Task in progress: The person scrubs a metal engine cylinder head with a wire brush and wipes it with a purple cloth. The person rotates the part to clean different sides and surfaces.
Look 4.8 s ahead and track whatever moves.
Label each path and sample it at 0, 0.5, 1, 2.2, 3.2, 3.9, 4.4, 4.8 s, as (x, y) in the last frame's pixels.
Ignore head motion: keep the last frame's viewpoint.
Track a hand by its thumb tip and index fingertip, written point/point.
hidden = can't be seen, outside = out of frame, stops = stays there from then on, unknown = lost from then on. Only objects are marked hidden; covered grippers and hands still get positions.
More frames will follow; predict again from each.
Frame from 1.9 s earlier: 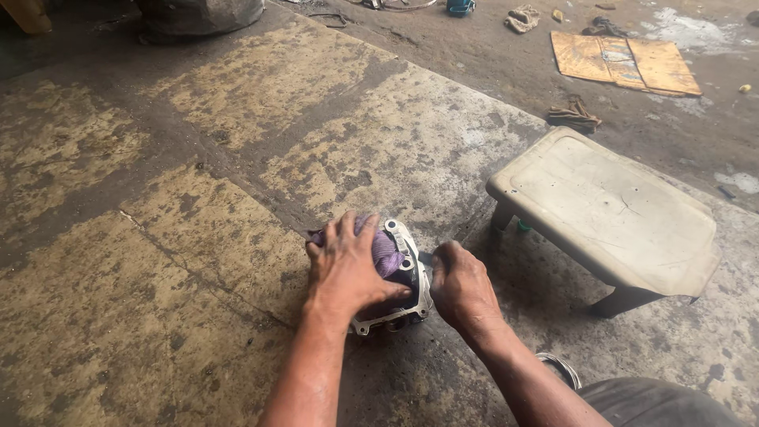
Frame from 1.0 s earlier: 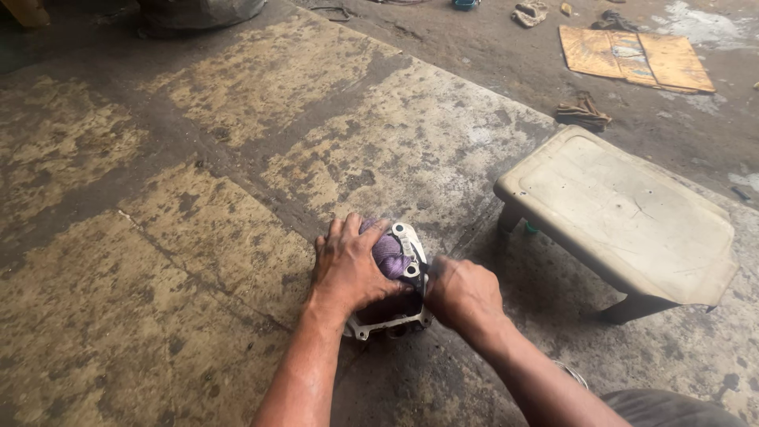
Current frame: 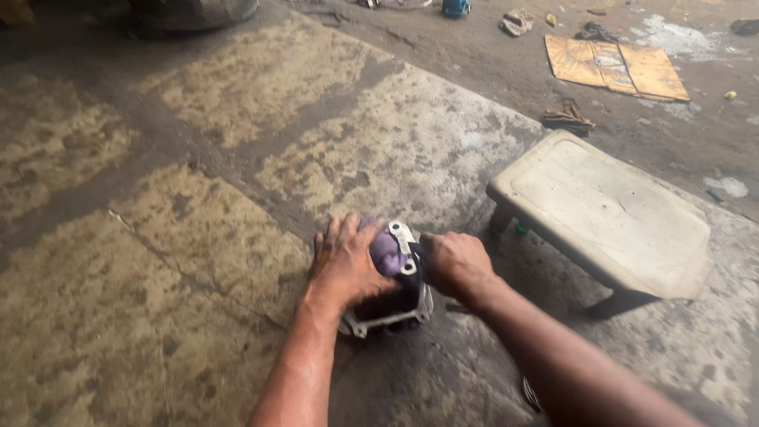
purple cloth: (381, 249) (381, 249) (380, 253) (380, 250) (385, 248) (379, 257) (478, 229) (423, 254)
flat metal scraper blade: (417, 248) (420, 244) (419, 248) (419, 245) (425, 245) (431, 270) (517, 334) (517, 334)
left hand: (397, 292)/(380, 217) (393, 296)/(388, 219) (391, 295)/(391, 220) (392, 298)/(391, 222) (391, 295)/(391, 221) (392, 301)/(393, 222) (443, 265)/(410, 180) (409, 299)/(391, 220)
right hand: (420, 259)/(428, 256) (424, 256)/(430, 257) (418, 243)/(429, 249) (415, 243)/(427, 252) (417, 242)/(427, 248) (427, 275)/(434, 287) (472, 207)/(465, 183) (427, 285)/(421, 274)

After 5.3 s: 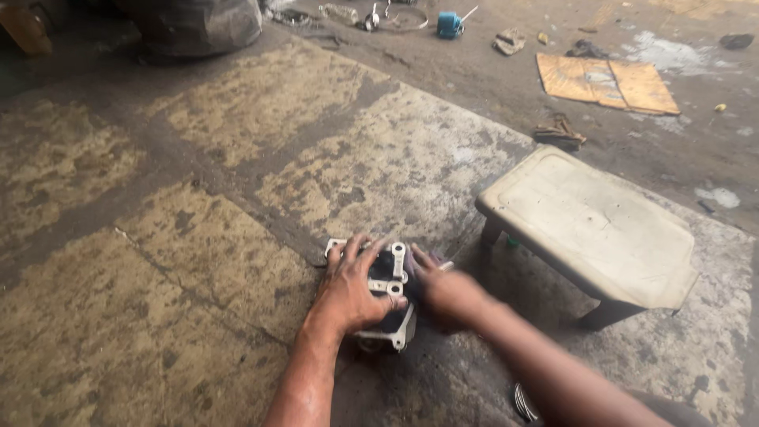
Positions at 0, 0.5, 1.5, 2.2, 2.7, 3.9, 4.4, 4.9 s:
metal engine cylinder head: (377, 297) (381, 297) (363, 291) (364, 292) (363, 290) (364, 287) (364, 290) (366, 296)
purple cloth: (415, 275) (410, 411) stops
thin dark wire brush: (457, 320) (457, 320) (407, 280) (404, 298) (405, 281) (405, 291) (402, 289) (435, 317)
left hand: (401, 311)/(388, 235) (401, 315)/(380, 241) (393, 321)/(328, 254) (391, 322)/(328, 253) (390, 324)/(328, 256) (389, 323)/(330, 254) (388, 325)/(331, 256) (388, 329)/(331, 257)
right hand: (436, 308)/(432, 292) (431, 394)/(427, 378) (413, 279)/(412, 290) (402, 308)/(398, 305) (404, 291)/(403, 297) (400, 299)/(403, 300) (398, 300)/(403, 299) (437, 334)/(413, 316)

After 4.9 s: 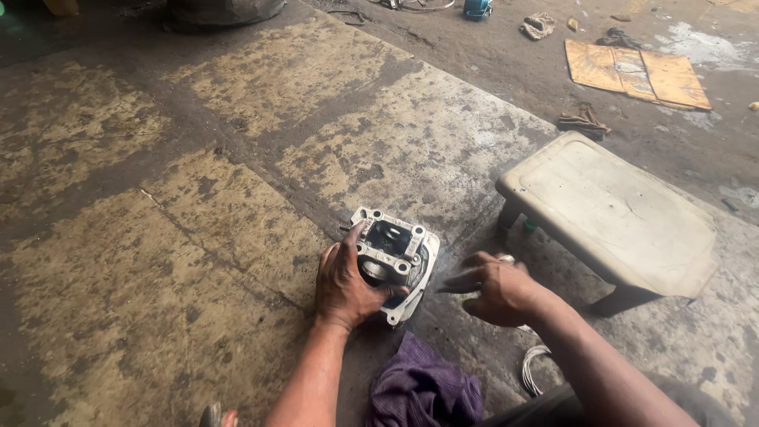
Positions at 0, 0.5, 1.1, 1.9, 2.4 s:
purple cloth: (422, 387) (422, 387) (437, 347) (433, 339) (434, 355)
thin dark wire brush: (457, 288) (478, 290) hidden hidden hidden
left hand: (411, 296)/(359, 223) (413, 289)/(362, 217) (418, 279)/(360, 227) (411, 284)/(359, 223) (408, 284)/(355, 224)
right hand: (458, 305)/(434, 286) (449, 344)/(441, 337) (432, 320)/(430, 279) (437, 308)/(423, 259) (453, 306)/(448, 299)

